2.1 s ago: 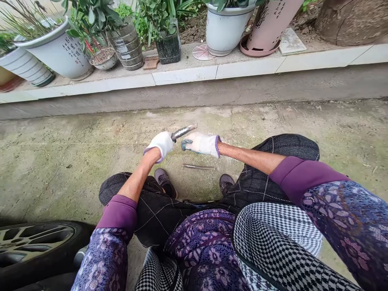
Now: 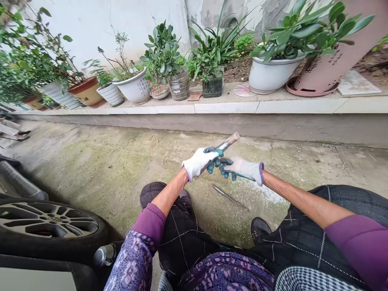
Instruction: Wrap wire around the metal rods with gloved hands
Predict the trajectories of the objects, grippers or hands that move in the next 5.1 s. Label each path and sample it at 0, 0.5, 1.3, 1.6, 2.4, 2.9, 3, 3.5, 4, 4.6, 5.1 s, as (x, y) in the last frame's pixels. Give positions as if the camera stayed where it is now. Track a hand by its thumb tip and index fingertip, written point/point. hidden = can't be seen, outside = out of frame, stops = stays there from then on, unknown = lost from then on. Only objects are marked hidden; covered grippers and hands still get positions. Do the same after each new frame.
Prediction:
metal rod with a wide wire coil: (221, 149) (214, 144) (217, 146) (210, 151) (216, 151) (222, 154) (223, 153) (223, 144) (220, 150) (217, 143) (232, 169)
metal rod with a narrow wire coil: (230, 198) (230, 198) (230, 198) (230, 198) (230, 198) (230, 198) (230, 198) (230, 198) (230, 198) (242, 197) (247, 188)
left hand: (224, 153)/(221, 157) (218, 145)/(215, 148) (222, 153)/(217, 149) (216, 142)/(220, 148) (220, 149)/(221, 156) (225, 164)/(223, 151) (225, 163)/(223, 150) (218, 154)/(219, 141) (230, 165)/(228, 169) (208, 146)/(207, 145) (218, 166)/(221, 166)
right hand: (219, 170)/(217, 168) (223, 161)/(221, 166) (225, 162)/(221, 167) (226, 163)/(222, 166) (223, 165)/(220, 168) (224, 164)/(227, 168) (222, 164)/(230, 167) (215, 145)/(226, 150) (220, 155)/(224, 157) (235, 152)/(234, 155) (246, 145)/(244, 146)

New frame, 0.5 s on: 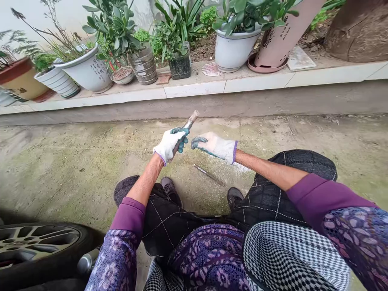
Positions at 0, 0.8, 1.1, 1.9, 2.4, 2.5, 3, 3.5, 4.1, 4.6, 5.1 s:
metal rod with a wide wire coil: (186, 130) (189, 131) (183, 137) (188, 137) (194, 139) (196, 138) (195, 129) (191, 136) (190, 129) (206, 152) (185, 127)
metal rod with a narrow wire coil: (209, 175) (209, 175) (209, 175) (209, 175) (209, 175) (209, 175) (209, 175) (209, 175) (217, 175) (221, 167) (209, 167)
left hand: (189, 131)/(187, 134) (194, 138)/(189, 134) (187, 127)/(192, 134) (192, 134)/(194, 141) (198, 149)/(195, 136) (197, 148)/(196, 135) (191, 140)/(191, 126) (201, 148)/(201, 153) (181, 133)/(181, 132) (193, 151)/(196, 151) (178, 132)/(178, 131)
right hand: (195, 146)/(195, 150) (198, 147)/(195, 151) (199, 147)/(195, 151) (197, 150)/(194, 153) (197, 149)/(200, 151) (196, 149)/(202, 151) (187, 130)/(198, 134) (191, 140)/(195, 142) (205, 135)/(205, 138) (216, 127)/(214, 129) (195, 148)/(192, 152)

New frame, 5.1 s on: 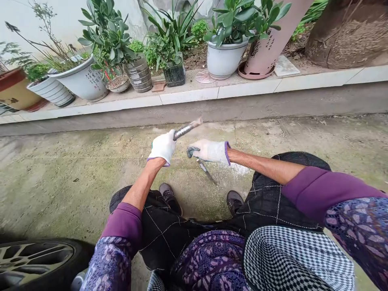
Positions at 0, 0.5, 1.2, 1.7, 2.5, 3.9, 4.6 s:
metal rod with a wide wire coil: (181, 133) (190, 154) (181, 136) (194, 157) (184, 138) (183, 141) (190, 150)
metal rod with a narrow wire coil: (207, 171) (204, 185) (210, 173) (212, 180) (200, 175) (203, 175) (203, 170)
left hand: (175, 138)/(175, 137) (179, 155)/(181, 155) (174, 140)/(175, 139) (183, 158)/(185, 158) (176, 142)/(176, 140) (174, 146)/(176, 146) (183, 155)/(183, 154)
right hand: (192, 153)/(189, 158) (198, 145)/(197, 145) (194, 155)/(194, 158) (199, 146)/(197, 148) (193, 157)/(191, 161) (193, 150)/(194, 152) (195, 144)/(193, 147)

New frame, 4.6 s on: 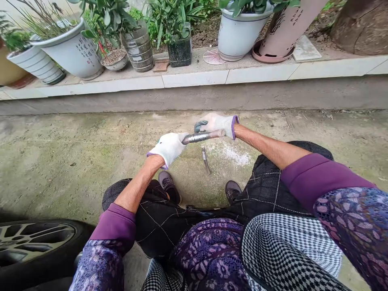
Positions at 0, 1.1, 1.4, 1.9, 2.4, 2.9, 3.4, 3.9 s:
metal rod with a wide wire coil: (194, 138) (197, 146) (194, 136) (190, 130) (194, 146) (185, 125) (189, 129) (193, 133)
metal rod with a narrow wire coil: (206, 159) (218, 157) (211, 154) (213, 159) (211, 155) (197, 156) (223, 158) hidden
left hand: (186, 143)/(185, 142) (184, 145)/(186, 145) (183, 140)/(183, 139) (182, 133)/(182, 132) (183, 148)/(183, 148) (180, 133)/(179, 132) unknown
right hand: (200, 132)/(196, 135) (203, 131)/(202, 134) (199, 133)/(196, 137) (199, 138)/(199, 141) (200, 138)/(198, 141) (192, 137)/(191, 140) (202, 136)/(202, 139) unknown

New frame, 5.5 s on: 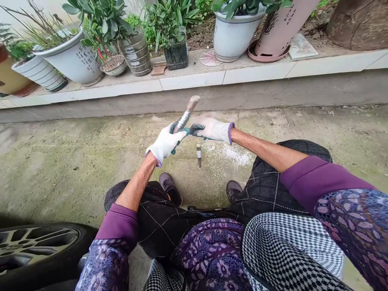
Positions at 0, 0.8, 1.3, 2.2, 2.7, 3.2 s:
metal rod with a wide wire coil: (183, 121) (175, 114) (176, 107) (212, 105) (209, 93) (210, 84)
metal rod with a narrow wire coil: (199, 155) (186, 140) (180, 147) (220, 161) (209, 134) (221, 152)
left hand: (186, 128)/(185, 125) (179, 113)/(175, 116) unknown
right hand: (196, 135)/(190, 135) (180, 124)/(180, 118) (187, 121)/(183, 109) (226, 111)/(220, 103) (225, 104)/(222, 93) (224, 97)/(222, 86)

